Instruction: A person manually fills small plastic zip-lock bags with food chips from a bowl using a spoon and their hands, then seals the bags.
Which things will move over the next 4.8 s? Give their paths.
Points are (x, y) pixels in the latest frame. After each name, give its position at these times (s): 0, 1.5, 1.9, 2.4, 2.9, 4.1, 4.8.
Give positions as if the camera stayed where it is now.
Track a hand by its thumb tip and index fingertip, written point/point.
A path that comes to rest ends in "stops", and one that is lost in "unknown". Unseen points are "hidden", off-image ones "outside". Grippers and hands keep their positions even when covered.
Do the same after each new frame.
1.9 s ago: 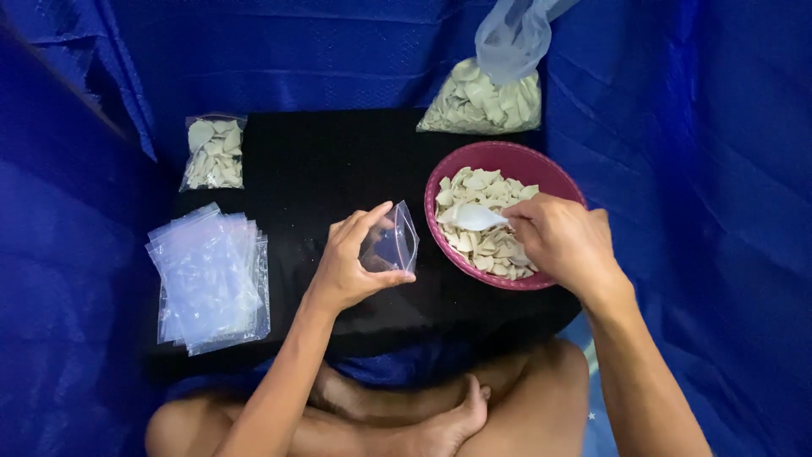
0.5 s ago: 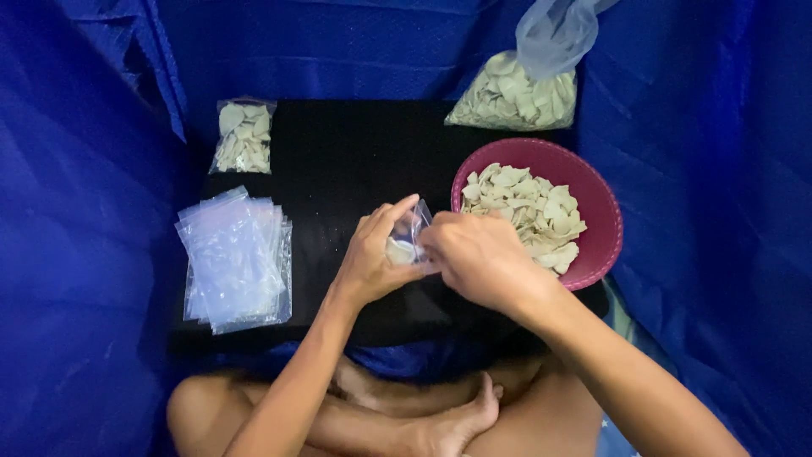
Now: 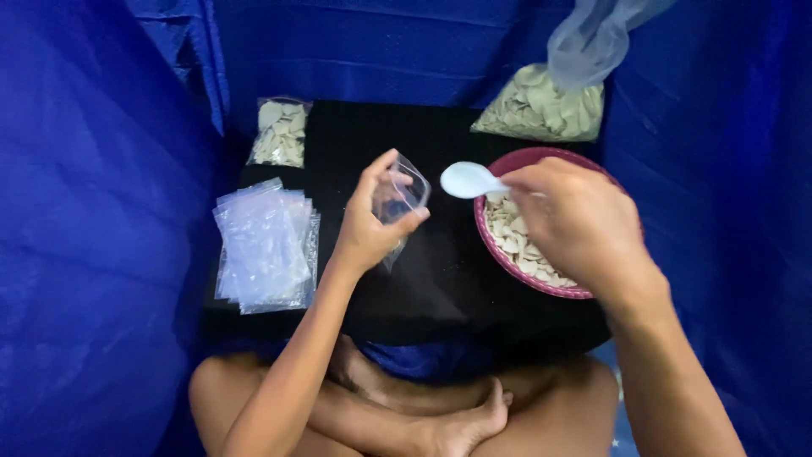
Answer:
small clear zip-lock bag: (398, 203) (403, 202) (395, 213) (407, 213) (409, 220) (448, 250) (458, 249)
white plastic spoon: (488, 184) (518, 186) (511, 194) (523, 205) (526, 216) (568, 235) (619, 230)
left hand: (428, 215)/(394, 154) (356, 221)/(332, 184) (349, 215)/(317, 179) (361, 223)/(379, 225) (340, 214)/(368, 223) (471, 273)/(453, 202) (465, 278)/(455, 202)
right hand: (521, 198)/(510, 187) (438, 213)/(475, 213) (433, 219)/(465, 217) (450, 225)/(481, 233) (461, 236)/(495, 253) (591, 244)/(598, 270) (646, 236)/(645, 251)

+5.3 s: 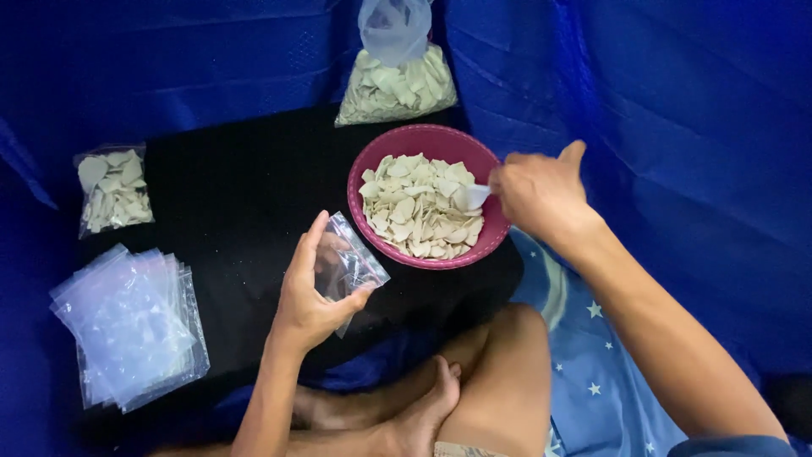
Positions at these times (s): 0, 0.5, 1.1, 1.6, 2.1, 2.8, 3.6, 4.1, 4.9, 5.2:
small clear zip-lock bag: (348, 267) (347, 269) (345, 268) (341, 269) (345, 270) (339, 269) (309, 252) (333, 252) (340, 257) (337, 258)
white plastic spoon: (483, 193) (469, 194) (449, 195) (443, 205) (465, 197) (350, 252) (409, 186) (425, 189) (426, 200) (433, 191)
left hand: (371, 289)/(325, 215) (378, 297)/(325, 218) (375, 297)/(320, 219) (370, 297)/(314, 219) (373, 299)/(317, 220) (375, 302)/(316, 219) (276, 246)/(290, 236) (303, 234)/(319, 232) (311, 242)/(326, 237) (309, 244)/(324, 237)
right hand: (507, 183)/(509, 196) (487, 189)/(496, 202) (470, 192)/(478, 203) (464, 200)/(465, 208) (488, 195)/(490, 205) (364, 243)/(385, 246) (432, 186)/(435, 180) (445, 186)/(452, 191) (442, 202)/(439, 201) (454, 195)/(447, 191)

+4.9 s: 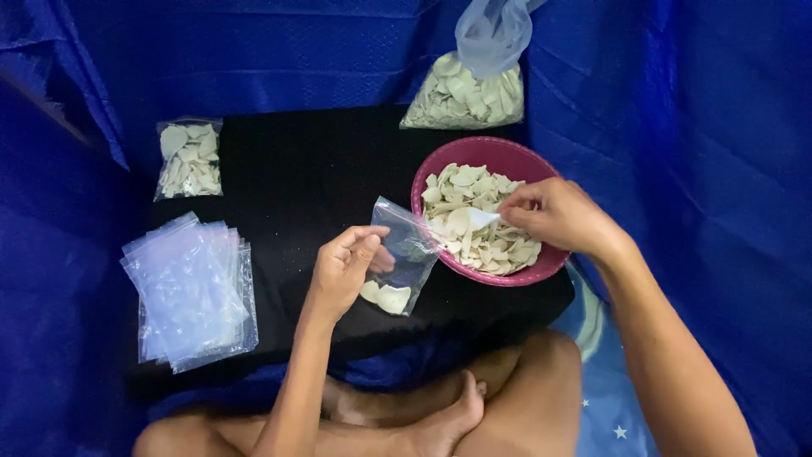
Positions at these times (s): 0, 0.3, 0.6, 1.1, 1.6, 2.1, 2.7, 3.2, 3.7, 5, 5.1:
white plastic spoon: (494, 216) (502, 208) (472, 200) (402, 236) (451, 194) (502, 203) (497, 217) (472, 225) (438, 206) (484, 226) (479, 230)
right hand: (511, 221)/(505, 219) (523, 215)/(516, 210) (495, 204)/(487, 199) (422, 233)/(423, 237) (479, 200)/(471, 184) (535, 208)/(530, 199) (534, 224)/(522, 212) (498, 229)/(489, 226) (461, 213)/(453, 204) (508, 226)/(510, 226) (494, 233)/(501, 235)

